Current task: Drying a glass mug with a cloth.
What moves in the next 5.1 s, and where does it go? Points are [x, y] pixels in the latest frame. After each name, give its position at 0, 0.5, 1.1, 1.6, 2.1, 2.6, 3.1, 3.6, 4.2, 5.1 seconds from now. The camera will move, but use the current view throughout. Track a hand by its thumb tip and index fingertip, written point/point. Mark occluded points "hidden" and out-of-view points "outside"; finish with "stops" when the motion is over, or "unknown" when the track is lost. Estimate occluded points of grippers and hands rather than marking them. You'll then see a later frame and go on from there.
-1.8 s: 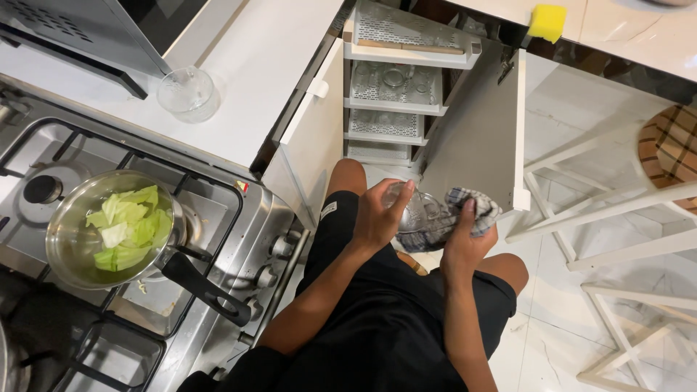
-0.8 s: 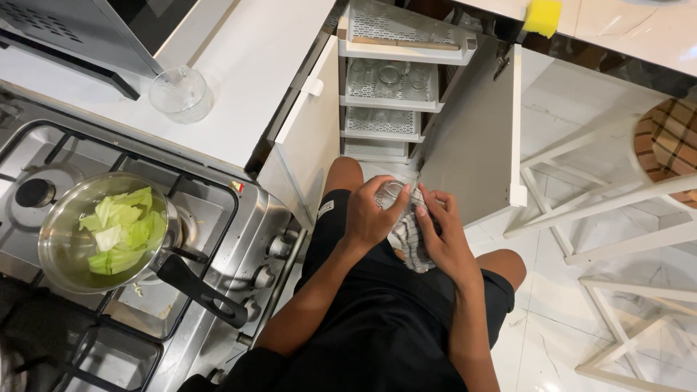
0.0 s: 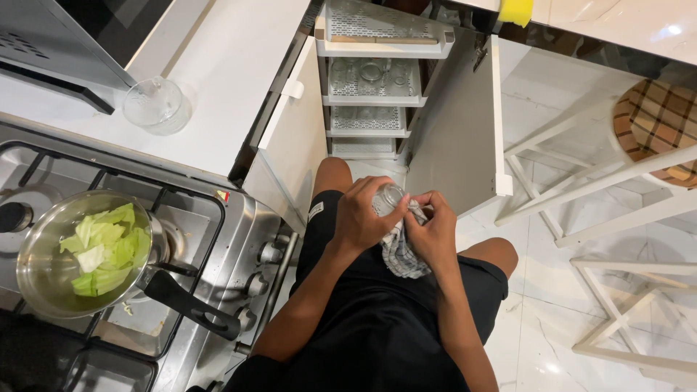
clear glass mug: [391, 203] [389, 202] [372, 195] [377, 186] [389, 194] [396, 189] [399, 213] [406, 215] [418, 213] [421, 206]
checkered dish cloth: [403, 242] [413, 212] [384, 193] [391, 182] [393, 240] [398, 203] [400, 247] [405, 228] [412, 229] [415, 219]
left hand: [406, 198]/[391, 183] [375, 177]/[411, 188] [354, 173]/[391, 170] [359, 168]/[383, 169] [398, 189]/[395, 176] [386, 171]/[397, 176] [418, 226]/[409, 185] [400, 185]/[396, 205] [414, 187]/[424, 191] [415, 169]/[425, 185]
right hand: [405, 205]/[414, 202] [432, 195]/[451, 194] [385, 204]/[393, 175] [382, 209]/[394, 189] [413, 196]/[395, 196] [382, 208]/[387, 194] [427, 193]/[403, 193] [391, 226]/[394, 228] [395, 232]/[404, 217] [406, 219]/[405, 206]

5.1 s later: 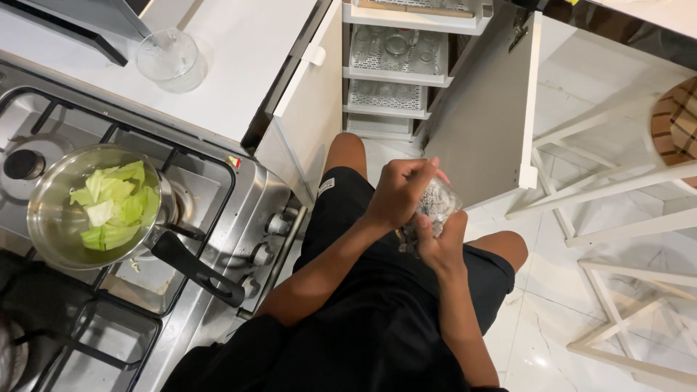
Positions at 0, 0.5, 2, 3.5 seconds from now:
clear glass mug: [437, 203] [448, 214] [434, 176] [200, 35]
checkered dish cloth: [429, 216] [426, 243] [423, 213] [399, 218]
left hand: [435, 164]/[442, 182] [437, 178]/[451, 194] [428, 190]/[404, 196] [227, 17]/[232, 45]
right hand: [420, 214]/[419, 201] [448, 233]/[437, 199] [470, 173]/[446, 173] [414, 183]/[407, 185]

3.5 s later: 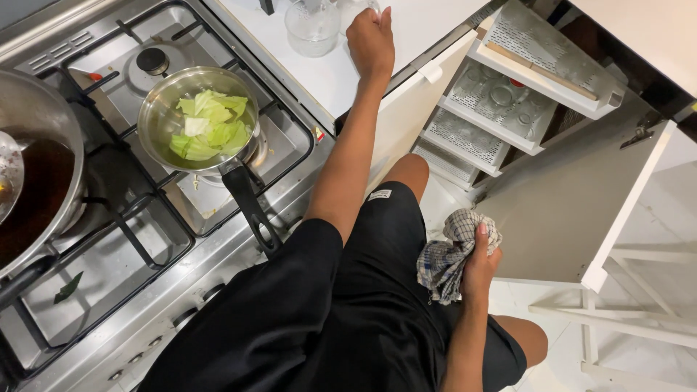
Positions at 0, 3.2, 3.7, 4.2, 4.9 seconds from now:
checkered dish cloth: [455, 253] hidden hidden hidden [572, 123]
clear glass mug: hidden hidden hidden [461, 99] [472, 132]
left hand: [388, 8]/[379, 34] [445, 137]/[441, 148] unknown

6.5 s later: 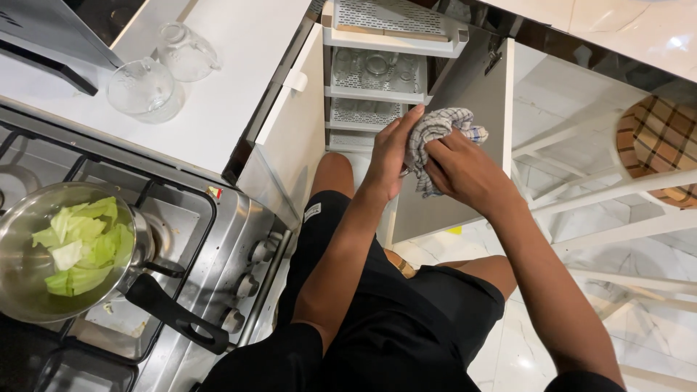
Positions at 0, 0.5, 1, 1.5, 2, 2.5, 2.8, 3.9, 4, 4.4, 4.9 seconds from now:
checkered dish cloth: [438, 142] [470, 185] [432, 174] [440, 188] [455, 178] [436, 188] [457, 206] [463, 210] [476, 212] [443, 179] [436, 153]
clear glass mug: [419, 147] [431, 141] [425, 136] [445, 141] [440, 134] [438, 133] [450, 148] [470, 151] [475, 151] [450, 141] [438, 128]
left hand: [416, 110]/[427, 119] [441, 134]/[446, 122] [438, 116]/[438, 122] [434, 111]/[449, 129] [455, 120]/[449, 115] [442, 119]/[438, 116] [444, 138]/[451, 120] [473, 147]/[477, 120] [476, 150]/[482, 120] [438, 107]/[460, 109] [409, 102]/[434, 105]
right hand: [430, 164]/[433, 152] [440, 150]/[434, 135] [437, 159]/[437, 150] [429, 173]/[442, 159] [482, 123]/[440, 137] [435, 155]/[437, 137] [457, 149]/[441, 147] [513, 163]/[480, 142] [519, 159]/[479, 146] [435, 191]/[456, 150] [443, 171]/[453, 148]

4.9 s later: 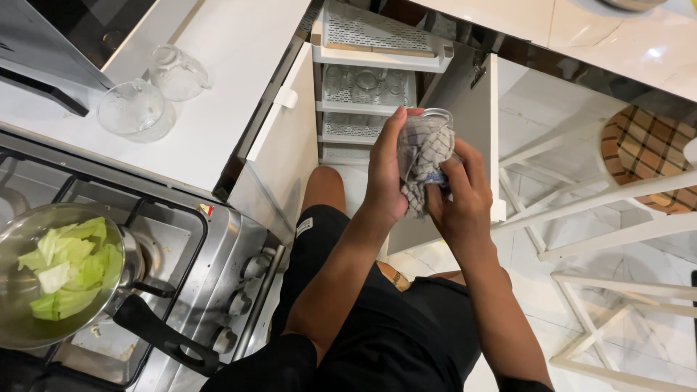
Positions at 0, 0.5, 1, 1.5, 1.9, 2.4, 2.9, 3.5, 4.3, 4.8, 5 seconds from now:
checkered dish cloth: [425, 163] [428, 172] [429, 178] [428, 194] [429, 185] [459, 214] [461, 155] [469, 185] [478, 176] [469, 127] [447, 149]
clear glass mug: [426, 138] [427, 142] [432, 147] [434, 158] [440, 157] [437, 175] [435, 172] [435, 173] [439, 169] [442, 155] [421, 144]
left hand: [397, 114]/[421, 116] [418, 129]/[426, 120] [419, 122]/[431, 122] [435, 143]/[441, 132] [442, 147]/[450, 130] [422, 139]/[451, 152] [430, 131]/[450, 145] [430, 134]/[435, 154] [450, 154]/[457, 153] [449, 133]/[445, 139] [424, 129]/[429, 133]
right hand: [432, 180]/[440, 158] [439, 180]/[437, 150] [428, 187]/[437, 149] [432, 182]/[431, 162] [437, 189]/[445, 156] [455, 196]/[460, 174] [450, 197]/[466, 144] [445, 189]/[466, 170] [470, 163]/[477, 153] [469, 162]/[480, 128] [455, 196]/[451, 156]

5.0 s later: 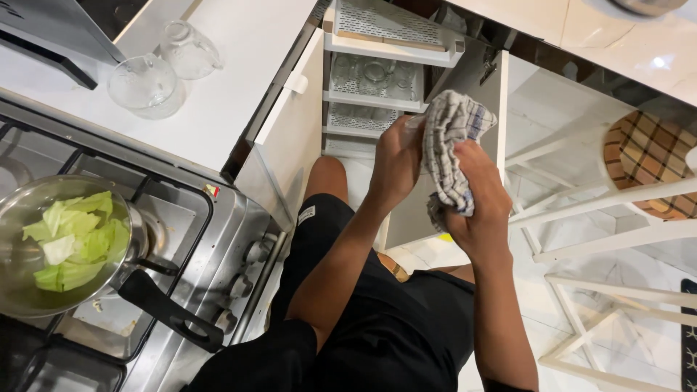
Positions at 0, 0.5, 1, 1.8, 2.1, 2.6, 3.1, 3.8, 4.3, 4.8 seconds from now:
checkered dish cloth: [452, 147] [459, 160] [494, 174] [472, 192] [459, 189] [454, 186] [490, 193] [464, 178] [429, 189] [440, 175]
clear glass mug: [425, 142] [432, 152] [471, 164] [447, 186] [435, 180] [432, 184] [457, 188] [393, 176] [388, 165] [402, 178]
left hand: [428, 126]/[433, 131] [440, 129]/[429, 156] [464, 175]/[460, 137] [438, 189]/[416, 164] [413, 184]/[415, 164] [410, 185]/[412, 174] [417, 167]/[427, 182] [373, 149]/[385, 176] [380, 142]/[396, 170] [406, 147]/[405, 173]
right hand: [458, 194]/[456, 153] [432, 200]/[456, 160] [489, 176]/[498, 175] [467, 188]/[466, 186] [449, 192]/[450, 189] [446, 218]/[454, 196] [456, 204]/[470, 196] [454, 184]/[452, 178] [416, 211]/[414, 201] [418, 209]/[420, 185]

